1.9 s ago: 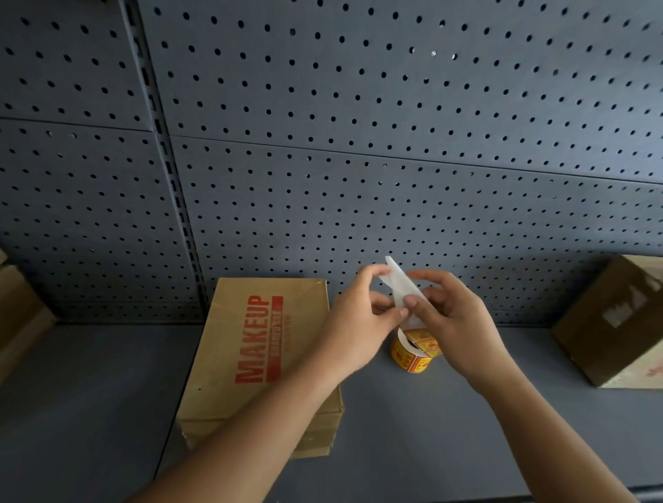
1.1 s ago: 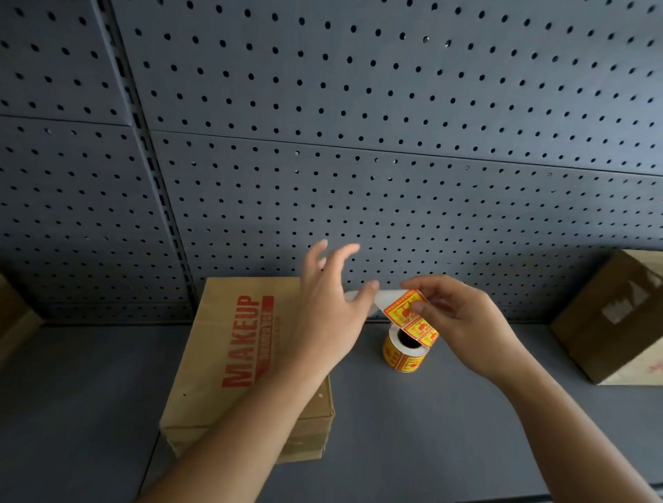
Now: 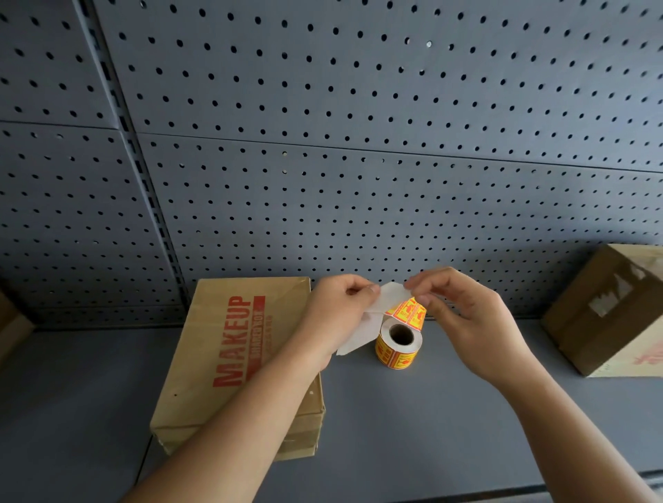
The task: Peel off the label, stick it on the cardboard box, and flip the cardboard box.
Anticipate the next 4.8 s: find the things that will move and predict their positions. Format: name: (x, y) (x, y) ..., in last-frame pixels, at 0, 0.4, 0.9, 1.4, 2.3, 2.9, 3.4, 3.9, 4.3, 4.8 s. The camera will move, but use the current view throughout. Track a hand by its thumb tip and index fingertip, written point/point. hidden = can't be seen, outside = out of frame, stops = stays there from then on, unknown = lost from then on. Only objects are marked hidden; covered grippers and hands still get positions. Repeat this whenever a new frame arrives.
yellow and red fragile label: (406, 304) (436, 293) (381, 311) (286, 261) (227, 275) (211, 285) (214, 289) (212, 291) (215, 291) (218, 292)
left hand: (373, 283)/(381, 292) (369, 290)/(374, 294) (381, 289)/(373, 284) (268, 263)/(267, 267) (201, 273)/(206, 290) (206, 278)/(195, 292) (209, 281)/(195, 295) (210, 282)/(193, 296) (201, 277)/(207, 286) (197, 275)/(207, 292)
right hand: (419, 296)/(416, 299) (454, 275)/(450, 274) (384, 284)/(373, 262) (306, 284)/(296, 279) (247, 273)/(235, 279) (226, 271)/(220, 261) (226, 275)/(218, 276) (227, 278)/(220, 281) (220, 279)/(236, 269) (236, 273)/(239, 278)

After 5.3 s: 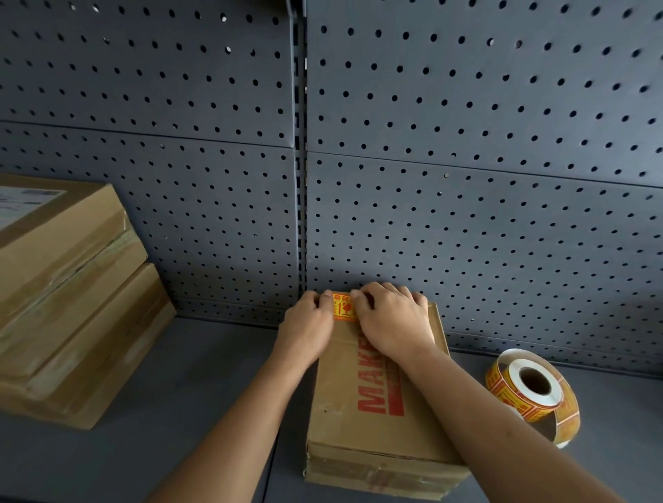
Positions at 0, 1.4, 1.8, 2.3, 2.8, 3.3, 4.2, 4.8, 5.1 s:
cardboard box with red MAKEUP print: (380, 397) (404, 363) (387, 371) (382, 378) (400, 389) (400, 396) (401, 381) (397, 411) (393, 410)
yellow and red fragile label: (343, 306) (351, 330) (323, 381) (313, 375) hidden hidden hidden hidden hidden
left hand: (329, 287)/(328, 305) (339, 429)/(322, 363) (330, 445)/(307, 383) outside/(361, 422) (378, 449)/(360, 380) outside/(361, 464) (336, 407)/(330, 352) (334, 355)/(349, 361) (334, 352)/(339, 358)
right hand: (357, 290)/(359, 294) (437, 441)/(475, 360) (457, 473)/(466, 395) (490, 363)/(458, 345) (485, 461)/(453, 444) (481, 334)/(462, 316) (452, 446)/(459, 388) (466, 379)/(450, 370) (466, 365)/(450, 368)

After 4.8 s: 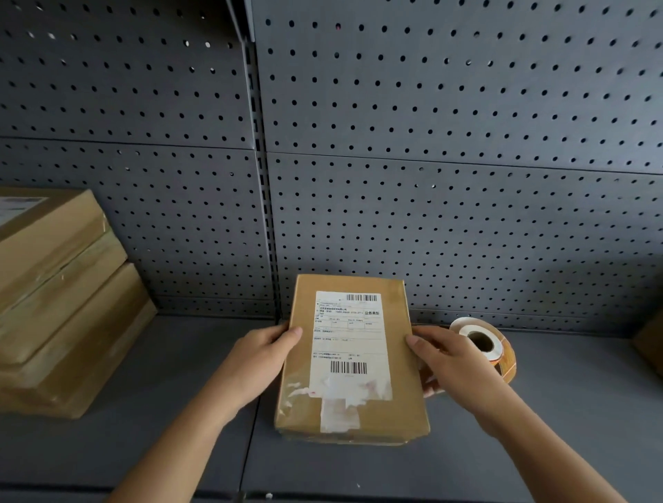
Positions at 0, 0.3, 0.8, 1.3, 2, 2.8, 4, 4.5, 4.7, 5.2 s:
roll of yellow fragile labels: (482, 348) (482, 348) (479, 349) (505, 359) (497, 353) (508, 353) (497, 364) (491, 353) (494, 353) (473, 348)
yellow and red fragile label: hidden hidden hidden hidden hidden (498, 314) (500, 316) (557, 280) (532, 292) (418, 312)
left hand: (300, 325)/(315, 331) (301, 324)/(308, 331) (350, 315)/(343, 287) (507, 353)/(496, 306) (492, 324)/(490, 312) (487, 320)/(480, 320) (479, 335)/(484, 329) (496, 351)/(498, 357) (504, 324)/(493, 348) (398, 295)/(414, 302)
right hand: (412, 336)/(400, 331) (413, 326)/(402, 330) (478, 396)/(472, 379) (490, 347)/(483, 345) (509, 307)/(494, 296) (506, 295)/(498, 289) (500, 315)/(500, 320) (587, 265)/(583, 272) (560, 282)/(562, 285) (440, 342)/(429, 324)

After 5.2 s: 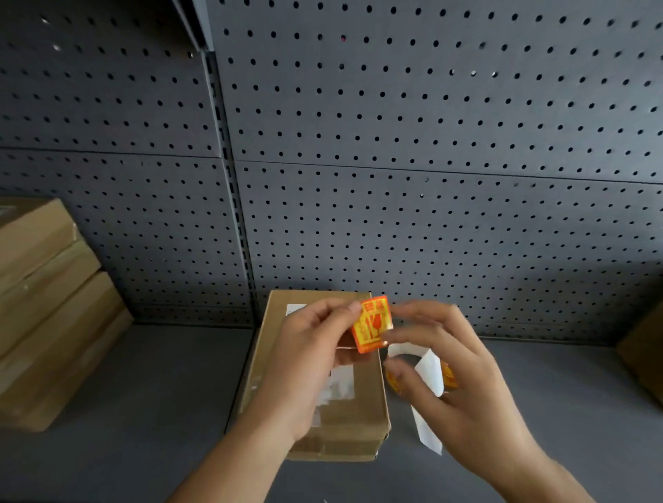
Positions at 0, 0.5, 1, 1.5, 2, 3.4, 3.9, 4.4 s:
yellow and red fragile label: (372, 324) (313, 327) (286, 299) stops
left hand: (356, 305)/(372, 313) (295, 313)/(300, 318) (280, 287)/(273, 294) (279, 285)/(273, 296) (279, 286)/(274, 296) (272, 284)/(278, 292) (274, 291)/(278, 296) (266, 311)/(268, 312)
right hand: (391, 355)/(381, 336) (327, 317)/(324, 332) (296, 289)/(300, 285) (295, 288)/(297, 285) (295, 290)/(295, 290) (297, 285)/(306, 295) (294, 289)/(304, 296) (351, 292)/(357, 275)

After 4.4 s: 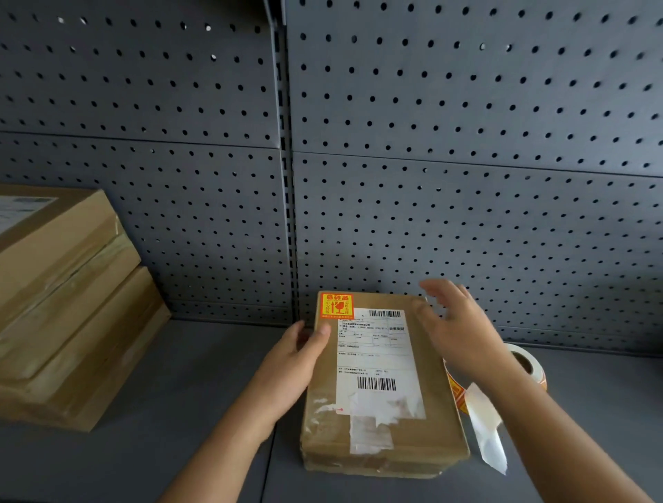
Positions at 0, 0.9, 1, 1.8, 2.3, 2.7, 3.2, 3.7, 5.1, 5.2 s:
cardboard box with red MAKEUP print: (381, 384) (420, 344) (436, 343) outside outside outside outside outside stops
yellow and red fragile label: (337, 305) (373, 257) (392, 255) outside outside outside outside outside stops
left hand: (329, 318)/(322, 316) (376, 385)/(355, 312) (395, 390)/(367, 308) outside/(635, 364) outside outside outside/(658, 329) (662, 390)/(641, 358) outside outside
right hand: (415, 299)/(418, 280) (489, 371)/(485, 326) (512, 379)/(511, 325) outside outside outside outside outside (157, 336)/(168, 339) (115, 329)/(130, 309)

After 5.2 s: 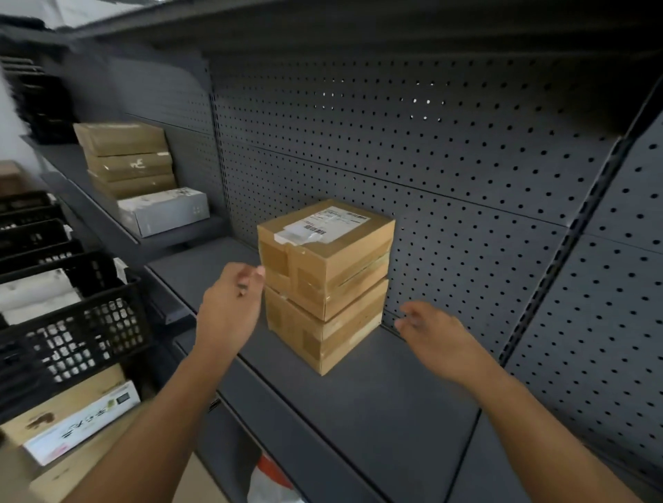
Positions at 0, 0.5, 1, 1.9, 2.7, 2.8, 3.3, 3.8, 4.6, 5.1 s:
cardboard box with white shipping label: (326, 255) (321, 250) (371, 273) (649, 498) outside stops
left hand: (260, 265)/(256, 270) (259, 207)/(267, 229) (320, 246)/(321, 249) (551, 458)/(559, 415) outside outside outside outside outside outside
right hand: (397, 315)/(398, 306) (338, 236)/(355, 249) (427, 277)/(410, 275) outside outside outside outside outside outside outside

